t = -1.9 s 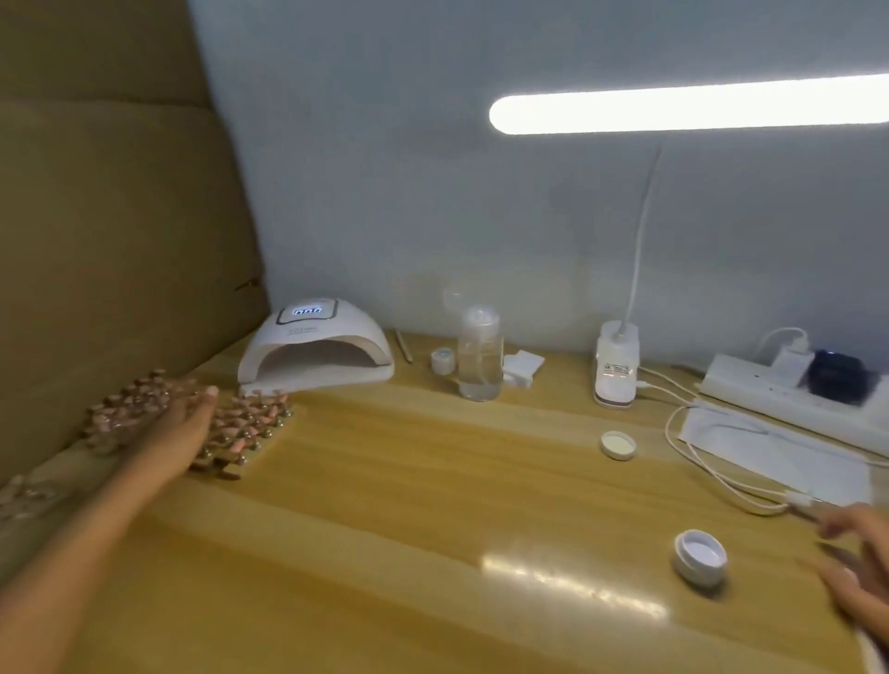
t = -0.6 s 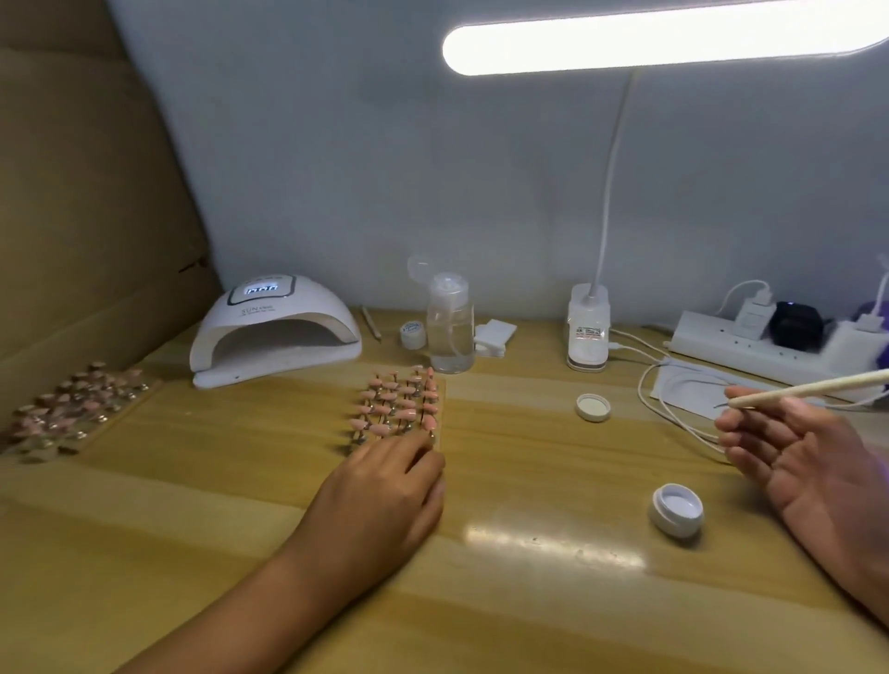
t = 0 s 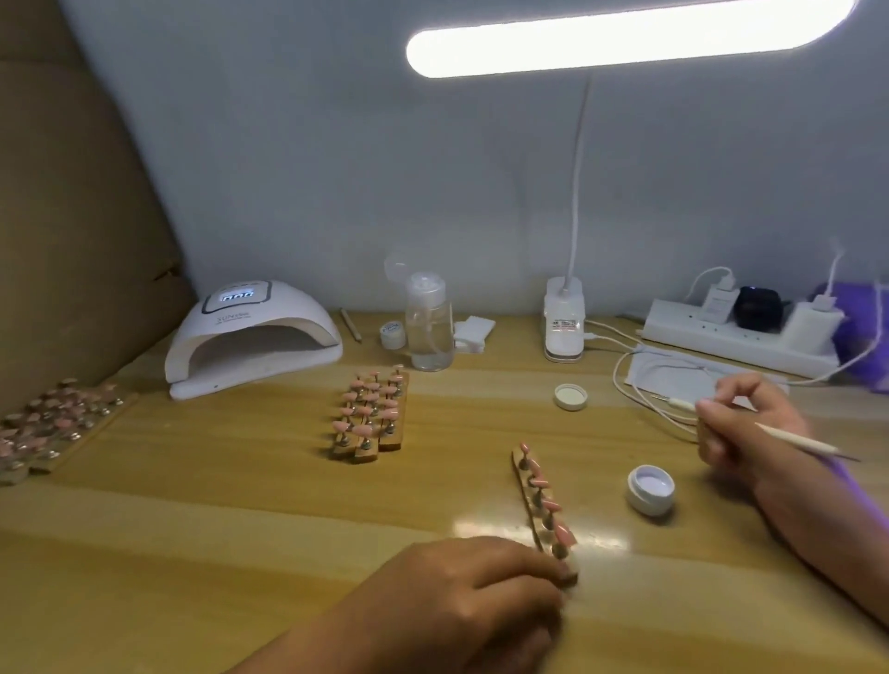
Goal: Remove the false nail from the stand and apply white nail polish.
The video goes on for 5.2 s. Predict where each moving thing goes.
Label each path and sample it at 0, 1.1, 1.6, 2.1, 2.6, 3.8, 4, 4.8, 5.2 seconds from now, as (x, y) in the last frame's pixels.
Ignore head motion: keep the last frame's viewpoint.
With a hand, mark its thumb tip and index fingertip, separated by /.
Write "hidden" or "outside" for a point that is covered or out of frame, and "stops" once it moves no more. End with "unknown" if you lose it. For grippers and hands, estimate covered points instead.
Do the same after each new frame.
wooden nail stand strip: (545, 513) hidden (649, 646) stops
cream dotting tool: (764, 431) hidden hidden hidden (741, 436) (670, 414) (656, 426) (690, 413) (775, 451)
pink false nail on metal holder: (525, 452) hidden hidden hidden (597, 516) (607, 515) (609, 519) (605, 519) (613, 492)
pink false nail on metal holder: (533, 467) hidden hidden hidden (638, 585) stops

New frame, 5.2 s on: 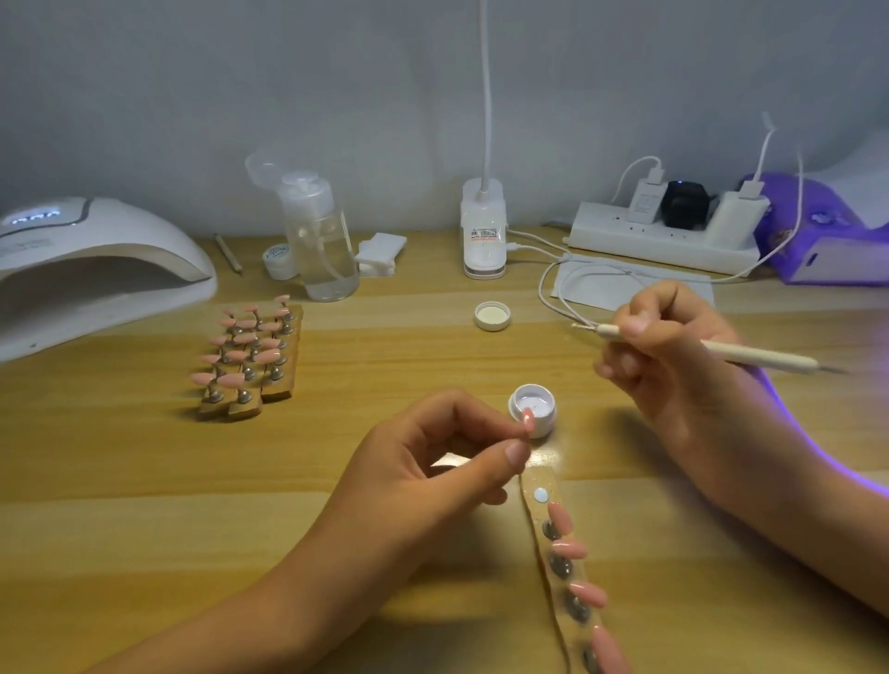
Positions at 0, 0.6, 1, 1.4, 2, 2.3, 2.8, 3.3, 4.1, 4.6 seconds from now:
cream dotting tool: (708, 349) (686, 408) (661, 406) (662, 407) (684, 392) (686, 390) (678, 399) stops
pink false nail on metal holder: (528, 420) (536, 449) (542, 455) (543, 458) (563, 434) (569, 442) stops
left hand: (527, 465)/(527, 456) (533, 480)/(528, 467) (537, 484)/(531, 471) (536, 486)/(528, 475) (572, 464)/(553, 453) (562, 471)/(554, 467) (569, 477)/(557, 467) (563, 473)/(557, 465) stops
right hand: (616, 332)/(640, 336) (578, 406)/(610, 413) (556, 409)/(600, 422) (550, 415)/(594, 424) (577, 359)/(614, 391) (586, 361)/(616, 395) (583, 382)/(625, 413) (584, 386)/(625, 414) (581, 384)/(624, 413) (566, 387)/(625, 414)

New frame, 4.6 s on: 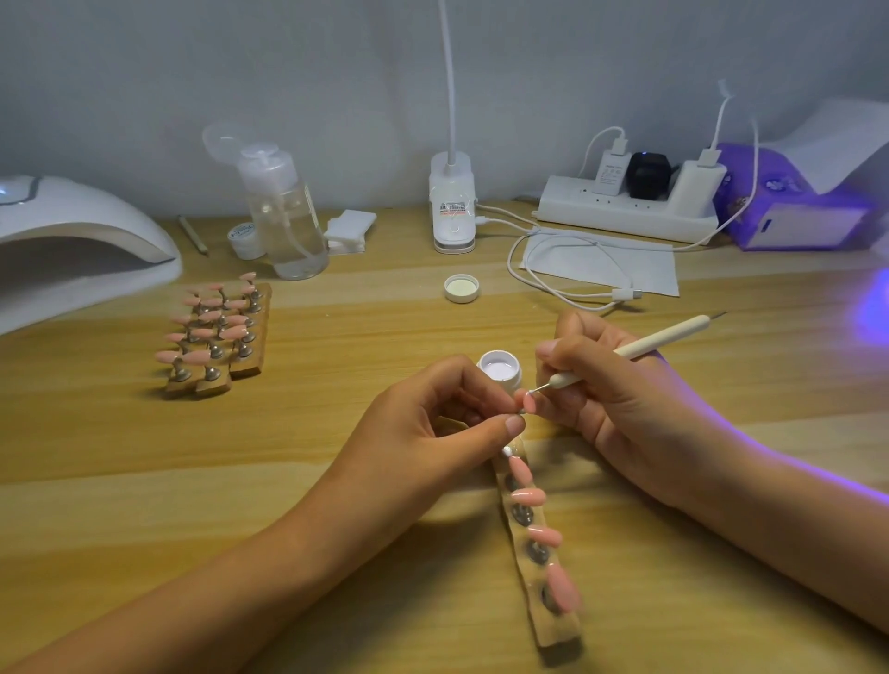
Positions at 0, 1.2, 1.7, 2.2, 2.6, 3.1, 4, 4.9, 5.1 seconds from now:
cream dotting tool: (628, 352) (631, 346) (653, 286) (579, 304) (562, 310) (626, 288) (645, 343) (637, 350) (636, 351)
pink false nail on metal holder: (529, 403) (531, 406) (492, 355) (466, 339) (468, 340) (485, 349) (517, 381) stops
left hand: (523, 427)/(512, 420) (525, 430)/(516, 424) (495, 383)/(500, 372) (490, 367)/(473, 364) (474, 367)/(476, 366) (491, 378)/(490, 368) (515, 408)/(517, 399) (517, 409)/(514, 403) (517, 412)/(515, 406)
right hand: (528, 349)/(581, 370) (541, 326)/(575, 363) (575, 292)/(560, 291) (520, 341)/(504, 342) (511, 351)/(498, 353) (532, 322)/(529, 314) (551, 325)/(601, 350) (541, 342)/(588, 359) (540, 343)/(586, 360)

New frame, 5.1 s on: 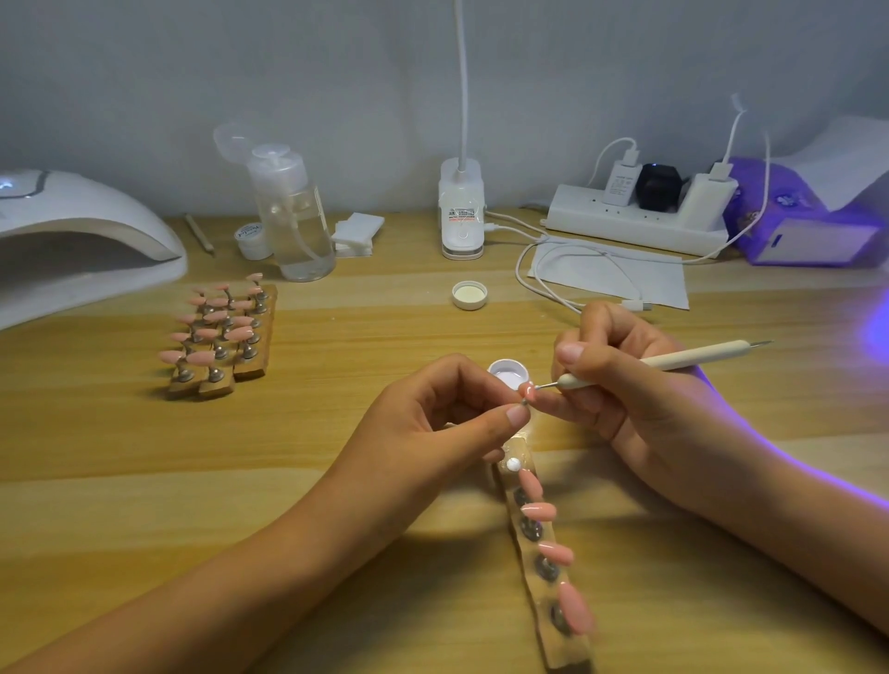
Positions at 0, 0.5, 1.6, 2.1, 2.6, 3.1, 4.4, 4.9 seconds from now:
cream dotting tool: (653, 364) (650, 365) (650, 364) (649, 364) (650, 364) (650, 363) (602, 321) (579, 337)
pink false nail on metal holder: (529, 391) (529, 392) (528, 391) (529, 392) (529, 392) (529, 391) (471, 339) (477, 342)
left hand: (529, 423)/(527, 417) (526, 422)/(527, 413) (524, 420)/(521, 416) (524, 420)/(521, 418) (527, 421)/(525, 416) (526, 421)/(528, 415) (481, 368)/(486, 354) (487, 373)/(487, 358)
right hand: (553, 353)/(601, 372) (548, 356)/(596, 372) (549, 353)/(595, 368) (548, 357)/(589, 370) (547, 357)/(590, 370) (548, 357)/(593, 370) (548, 338)/(526, 341) (534, 353)/(513, 360)

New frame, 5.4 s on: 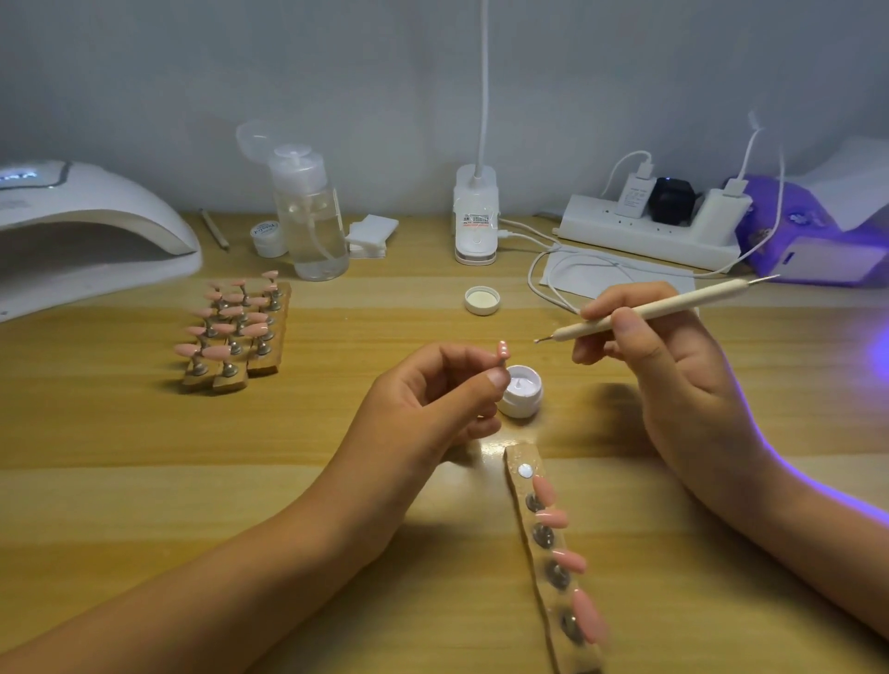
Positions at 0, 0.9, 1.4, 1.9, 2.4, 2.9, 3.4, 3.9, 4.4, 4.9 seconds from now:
cream dotting tool: (654, 308) (675, 373) (671, 377) (668, 378) (677, 366) (667, 373) stops
pink false nail on metal holder: (503, 349) (549, 399) (549, 401) (547, 399) stops
left hand: (523, 380)/(512, 368) (543, 428)/(540, 428) (542, 428)/(542, 426) (543, 428)/(543, 422) stops
right hand: (603, 315)/(579, 316) (585, 363)/(634, 382) (577, 364)/(631, 383) (573, 366)/(630, 385) (629, 333)/(608, 351) (578, 356)/(626, 379) (569, 364)/(619, 380) (580, 368)/(617, 379) (567, 369)/(617, 378) (585, 364)/(621, 383)

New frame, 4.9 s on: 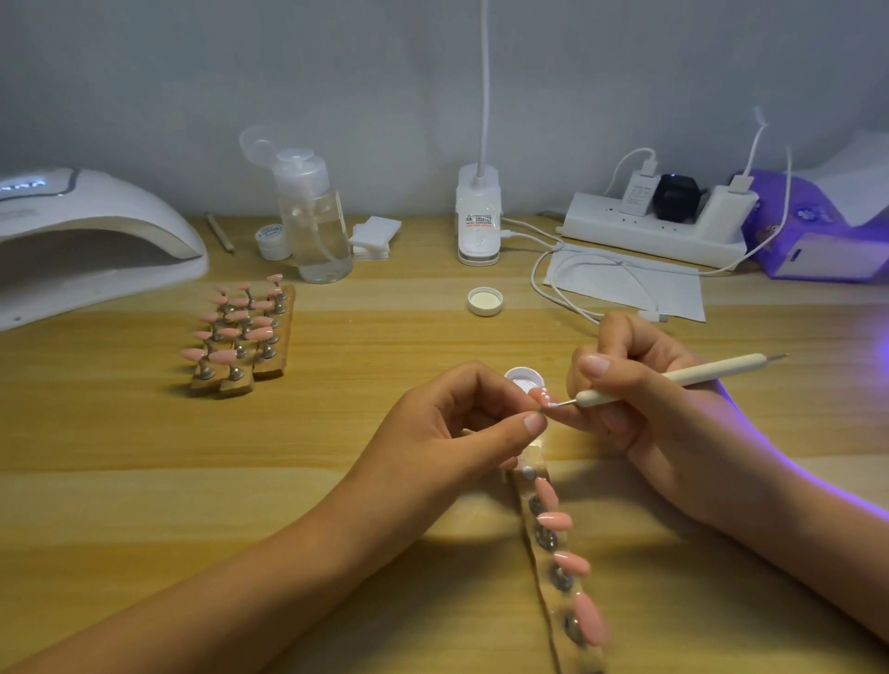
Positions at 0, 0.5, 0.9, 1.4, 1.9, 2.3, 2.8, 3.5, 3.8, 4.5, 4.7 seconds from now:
cream dotting tool: (667, 381) (687, 349) (666, 334) (672, 326) (634, 280) (587, 303) (565, 317) (674, 348) (651, 356) (650, 364) (645, 364)
pink false nail on metal holder: (543, 397) (529, 422) (546, 454) (544, 445) (552, 439) stops
pink false nail on metal holder: (546, 495) (546, 495) (546, 495) (546, 495) (546, 495) (552, 483) (547, 467) (500, 376) (536, 392) stops
left hand: (544, 427)/(543, 419) (538, 444)/(525, 434) (549, 476)/(541, 456) (539, 472)/(524, 463) (533, 477)/(522, 467) (549, 501)/(559, 476) (553, 488)/(555, 478) (504, 405)/(517, 393) (538, 416)/(548, 412) (531, 415)/(541, 410) (528, 413)/(535, 407)
right hand: (585, 366)/(622, 385) (605, 315)/(630, 348) (589, 327)/(586, 315) (606, 322)/(591, 306) (571, 306)/(563, 314) (533, 328)/(529, 326) (518, 342)/(520, 350) (606, 331)/(636, 343) (585, 330)/(625, 361) (585, 341)/(619, 365) (580, 350)/(612, 367)

